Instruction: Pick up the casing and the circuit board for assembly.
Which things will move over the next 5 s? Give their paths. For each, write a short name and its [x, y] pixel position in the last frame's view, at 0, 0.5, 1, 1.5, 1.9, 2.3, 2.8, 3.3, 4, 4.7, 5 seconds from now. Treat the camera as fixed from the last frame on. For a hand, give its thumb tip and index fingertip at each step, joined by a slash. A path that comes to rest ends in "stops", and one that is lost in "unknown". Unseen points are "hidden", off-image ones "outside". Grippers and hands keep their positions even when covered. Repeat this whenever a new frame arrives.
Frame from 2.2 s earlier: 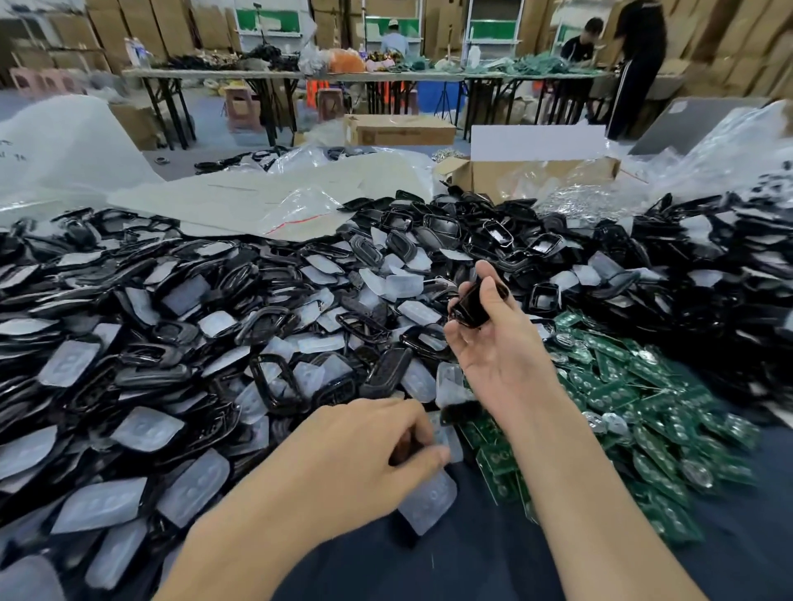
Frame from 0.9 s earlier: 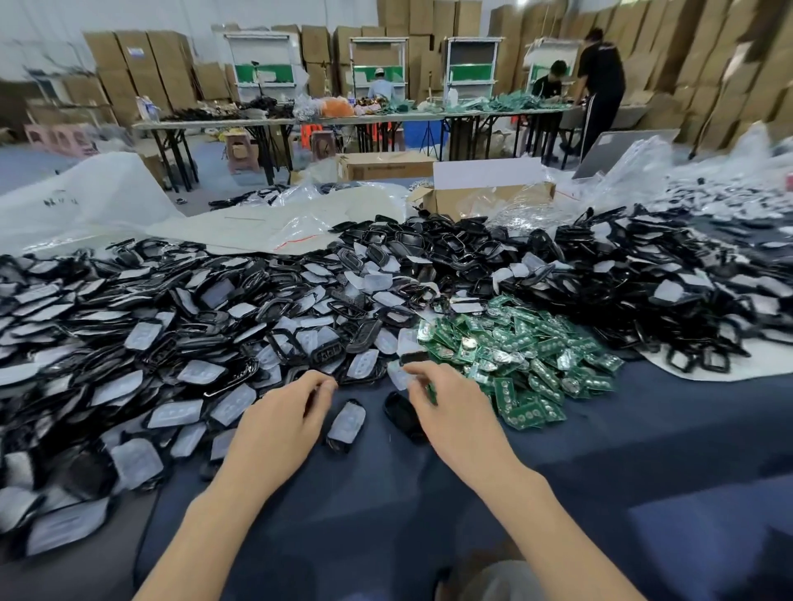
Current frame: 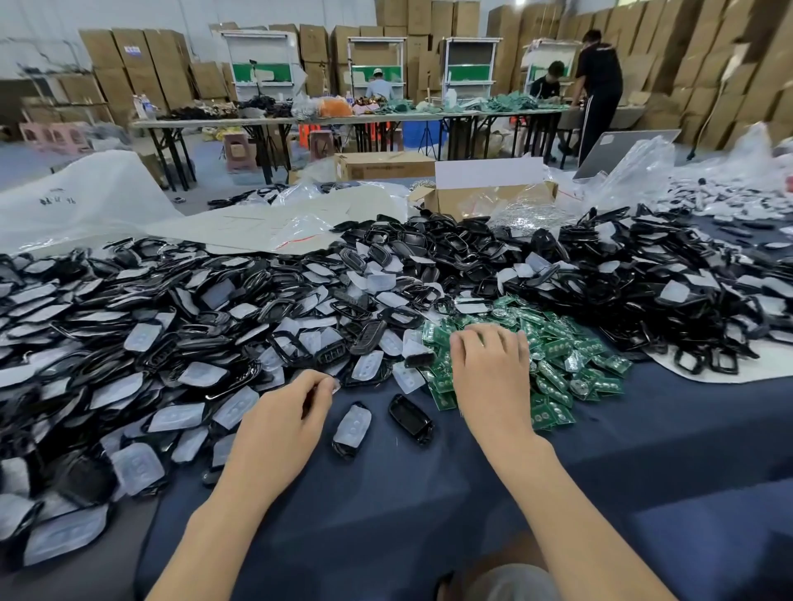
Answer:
black key fob casing half: [410, 418] [410, 418] [410, 418] [410, 418] [410, 412] [367, 364] [364, 363] [363, 362] [357, 363] [359, 366] [363, 368]
green circuit board: hidden [368, 360] [371, 362] [326, 354] [344, 365] [349, 361] [356, 363] [356, 364] [358, 363] [361, 367] [365, 369]
left hand: [328, 382]/[333, 391] [360, 360]/[358, 352] [366, 371]/[368, 352] [331, 356]/[339, 335] [341, 357]/[329, 350] [342, 352]/[334, 349] [347, 359]/[341, 352] [348, 358]/[341, 352] [342, 354]/[343, 345] [347, 358]/[347, 354] [352, 362]/[351, 358]
right hand: [458, 341]/[461, 342] [385, 356]/[370, 352] [387, 352]/[377, 341] [434, 344]/[419, 336] [394, 419]/[412, 400] [372, 372]/[361, 354] [372, 374]/[360, 350] [371, 373]/[362, 353] [373, 371]/[359, 353] [371, 370]/[360, 353] [374, 368]/[364, 359]

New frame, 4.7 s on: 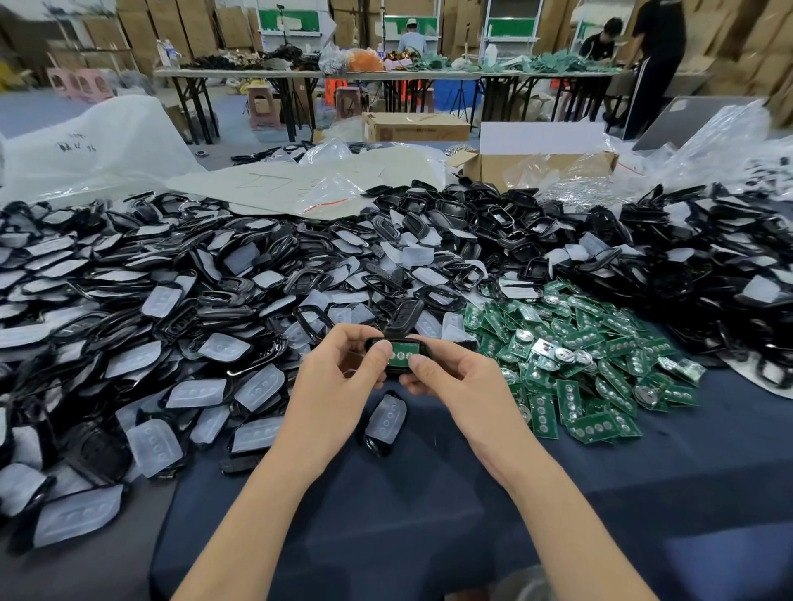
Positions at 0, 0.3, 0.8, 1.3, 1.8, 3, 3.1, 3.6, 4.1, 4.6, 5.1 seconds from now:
black key fob casing half: [398, 353] [402, 356] [407, 356] [433, 351] [448, 349] [436, 358] [437, 358] [455, 349] [427, 284] [421, 298] [417, 300]
green circuit board: [399, 354] [403, 357] [406, 357] [432, 348] [446, 345] [433, 355] [434, 355] [454, 344] [427, 288] [419, 309] [417, 307]
black casing half with translucent button pad: [385, 421] [385, 421] [385, 421] [385, 421] [389, 418] [398, 398] [398, 397] [395, 374] [369, 281] [390, 292] [388, 295]
left hand: [384, 343]/[384, 339] [389, 348]/[389, 343] [384, 347]/[400, 336] [365, 347]/[373, 338] [393, 406]/[372, 401] [404, 389]/[380, 391] [403, 387]/[379, 384] [393, 373]/[386, 371] [369, 282]/[369, 269] [392, 296]/[391, 281] [394, 300]/[387, 283]
right hand: [410, 359]/[400, 339] [413, 357]/[404, 346] [418, 363]/[406, 350] [426, 351]/[429, 339] [443, 344]/[446, 334] [428, 355]/[433, 348] [429, 354]/[434, 345] [451, 343]/[456, 320] [417, 290]/[415, 270] [417, 283]/[394, 290] [407, 305]/[392, 304]

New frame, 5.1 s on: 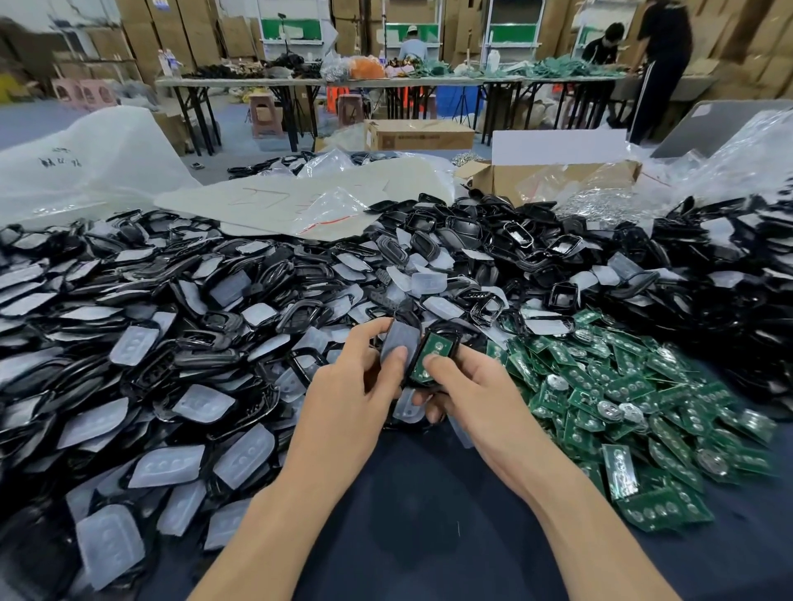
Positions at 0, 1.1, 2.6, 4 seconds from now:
black key fob casing half: [435, 354] [454, 362] [448, 368] [449, 366]
green circuit board: [432, 357] [452, 363] [444, 370] [445, 368]
black casing half with translucent button pad: [399, 344] [416, 355] [409, 361] [406, 359]
left hand: [406, 350]/[397, 327] [411, 362]/[418, 342] [391, 341]/[406, 335] [402, 358]/[412, 348]
right hand: [421, 354]/[403, 353] [430, 348]/[429, 368] [422, 354]/[413, 370] [421, 356]/[416, 363]

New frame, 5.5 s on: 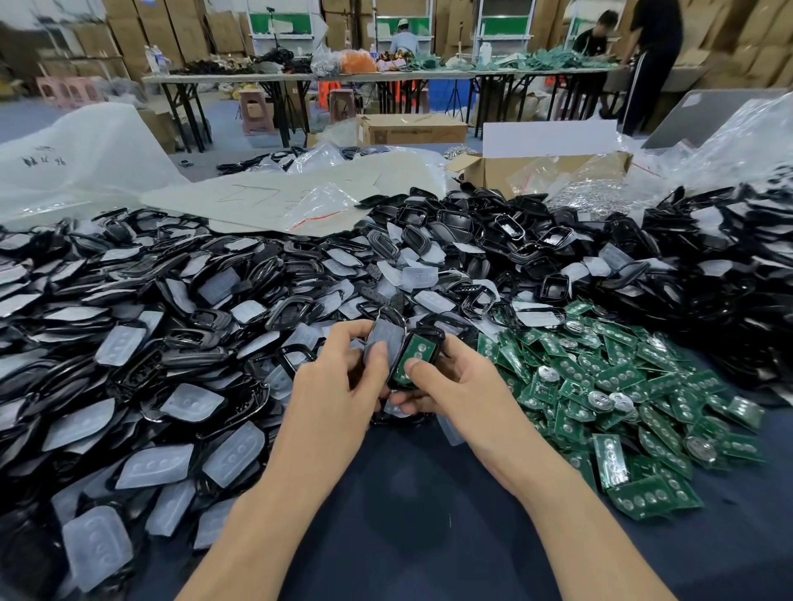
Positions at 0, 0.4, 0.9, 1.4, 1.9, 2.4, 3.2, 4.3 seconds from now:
black key fob casing half: [416, 357] [416, 357] [421, 360] [410, 362] [416, 351] [425, 337] [424, 335] [422, 347]
black casing half with translucent button pad: [383, 342] [382, 341] [390, 348] [393, 352] [405, 351] [418, 337] [422, 328] [420, 343]
left hand: [383, 344]/[388, 333] [381, 342]/[385, 333] [395, 356]/[385, 340] [394, 363]/[384, 343] [404, 367]/[414, 328] [409, 363]/[424, 315] [406, 354]/[409, 331] [399, 347]/[412, 330]
right hand: [407, 362]/[399, 352] [409, 361]/[398, 351] [407, 365]/[399, 361] [410, 356]/[394, 373] [408, 353]/[392, 368] [418, 335]/[395, 344] [432, 328]/[408, 324] [447, 327]/[418, 324]

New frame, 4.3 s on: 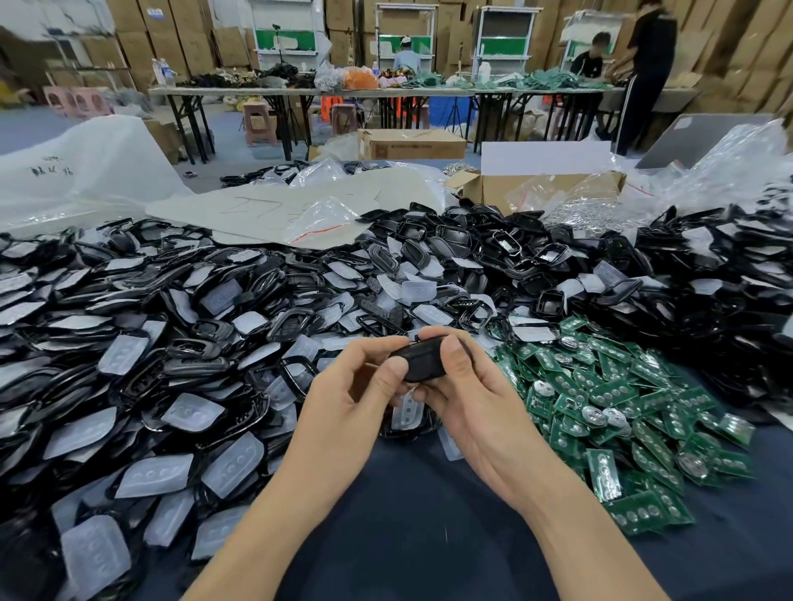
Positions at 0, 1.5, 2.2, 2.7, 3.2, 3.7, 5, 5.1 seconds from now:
left hand: [398, 361]/[410, 344] [375, 348]/[387, 339] [383, 353]/[391, 335] [389, 354]/[397, 335] [380, 353]/[393, 346] [388, 361]/[405, 356] [415, 376]/[417, 351] [416, 374]/[417, 350]
right hand: [445, 342]/[416, 338] [427, 363]/[426, 315] [434, 357]/[423, 324] [437, 354]/[433, 320] [410, 374]/[411, 331] [421, 359]/[413, 323] [429, 356]/[420, 328] [429, 357]/[424, 331]

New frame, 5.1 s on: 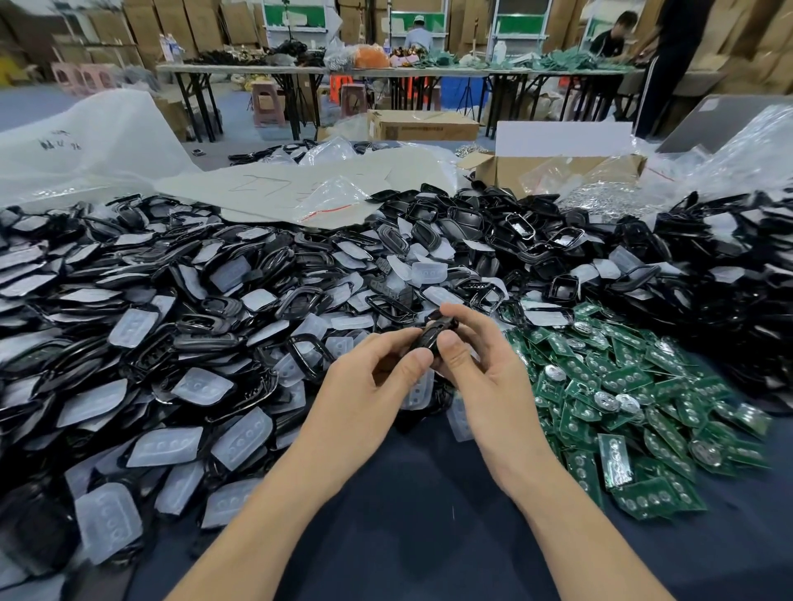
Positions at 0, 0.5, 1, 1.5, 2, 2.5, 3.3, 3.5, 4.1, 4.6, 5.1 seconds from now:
black key fob casing half: [432, 337] [436, 332] [434, 336] [422, 348] [421, 342] [420, 343] [414, 339] [415, 331] [418, 337] [430, 332] [422, 335]
black casing half with translucent button pad: [430, 335] [433, 329] [432, 333] [419, 344] [421, 337] [420, 337] [414, 334] [415, 326] [415, 334] [430, 327] [420, 330]
left hand: [426, 353]/[428, 328] [423, 347]/[427, 326] [428, 354]/[429, 328] [402, 343]/[428, 335] [409, 340]/[420, 315] [407, 343]/[419, 327] [404, 338]/[416, 323] [399, 332]/[411, 317] [391, 329]/[409, 330] [418, 338]/[425, 326] [408, 341]/[421, 321]
right hand: [440, 336]/[435, 310] [442, 335]/[450, 320] [439, 334]/[452, 310] [432, 341]/[434, 311] [443, 332]/[427, 319] [440, 337]/[431, 322] [444, 333]/[430, 315] [449, 329]/[441, 300] [437, 339]/[434, 306] [454, 327]/[460, 323] [437, 336]/[459, 328]

